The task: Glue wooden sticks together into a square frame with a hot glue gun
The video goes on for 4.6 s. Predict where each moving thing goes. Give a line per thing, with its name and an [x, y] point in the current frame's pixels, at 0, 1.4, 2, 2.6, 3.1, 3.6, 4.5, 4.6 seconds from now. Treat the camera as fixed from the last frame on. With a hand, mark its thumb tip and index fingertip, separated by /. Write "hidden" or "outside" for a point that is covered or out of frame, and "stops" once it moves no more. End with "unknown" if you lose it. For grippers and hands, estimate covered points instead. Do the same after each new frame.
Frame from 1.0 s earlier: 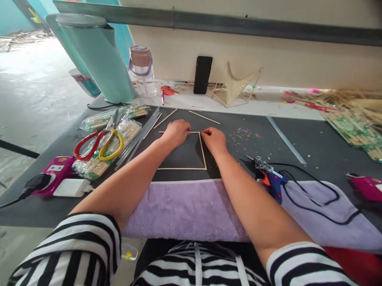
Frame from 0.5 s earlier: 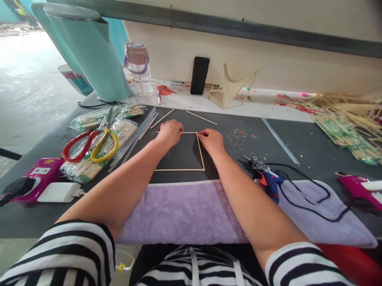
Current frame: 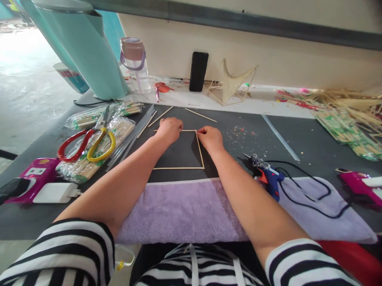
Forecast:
left hand: [180, 130]/[181, 131] [179, 130]/[180, 131] [171, 124]/[174, 123] [174, 131]/[176, 131] stops

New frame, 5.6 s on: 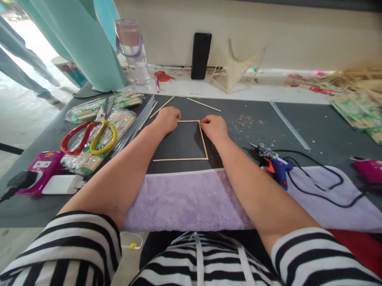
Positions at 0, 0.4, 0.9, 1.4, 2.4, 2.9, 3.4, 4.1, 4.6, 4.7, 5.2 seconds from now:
left hand: [177, 120]/[178, 122] [176, 121]/[178, 122] [176, 121]/[178, 122] [176, 120]/[178, 122] [175, 121]/[177, 121] [175, 121]/[177, 121] [175, 121]/[177, 122] [175, 121]/[177, 122] [170, 110]/[173, 110] [169, 107]/[172, 107] [178, 116]/[181, 117]

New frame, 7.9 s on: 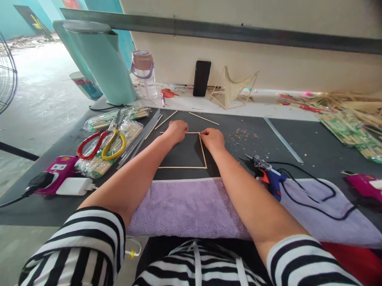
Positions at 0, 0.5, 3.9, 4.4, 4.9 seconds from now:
thin wooden stick: [204, 118] [204, 118] [165, 97] [178, 122] [182, 126]
left hand: [185, 132]/[186, 133] [184, 131]/[186, 133] [178, 118]/[178, 119] [174, 130]/[175, 128] [177, 131]/[178, 131]
right hand: [201, 135]/[199, 136] [201, 135]/[199, 136] [225, 120]/[221, 116] [202, 132]/[198, 133] [200, 134]/[198, 134]

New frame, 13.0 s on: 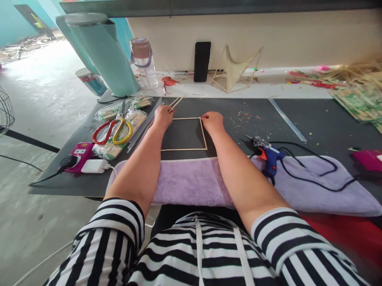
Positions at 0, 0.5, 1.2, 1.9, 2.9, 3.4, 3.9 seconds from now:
thin wooden stick: [173, 107] [163, 100] [180, 112] [181, 112] [152, 72] [203, 122] [192, 122]
left hand: [171, 113]/[173, 112] [164, 107]/[167, 109] [176, 119]/[178, 118] [176, 119]/[179, 120] [158, 56]/[168, 74] [211, 119]/[212, 123] [197, 115]/[200, 117]
right hand: [203, 118]/[200, 119] [204, 118]/[200, 119] [203, 119]/[200, 120] [204, 119]/[200, 119] outside [281, 147]/[282, 145] [271, 156]/[273, 165]

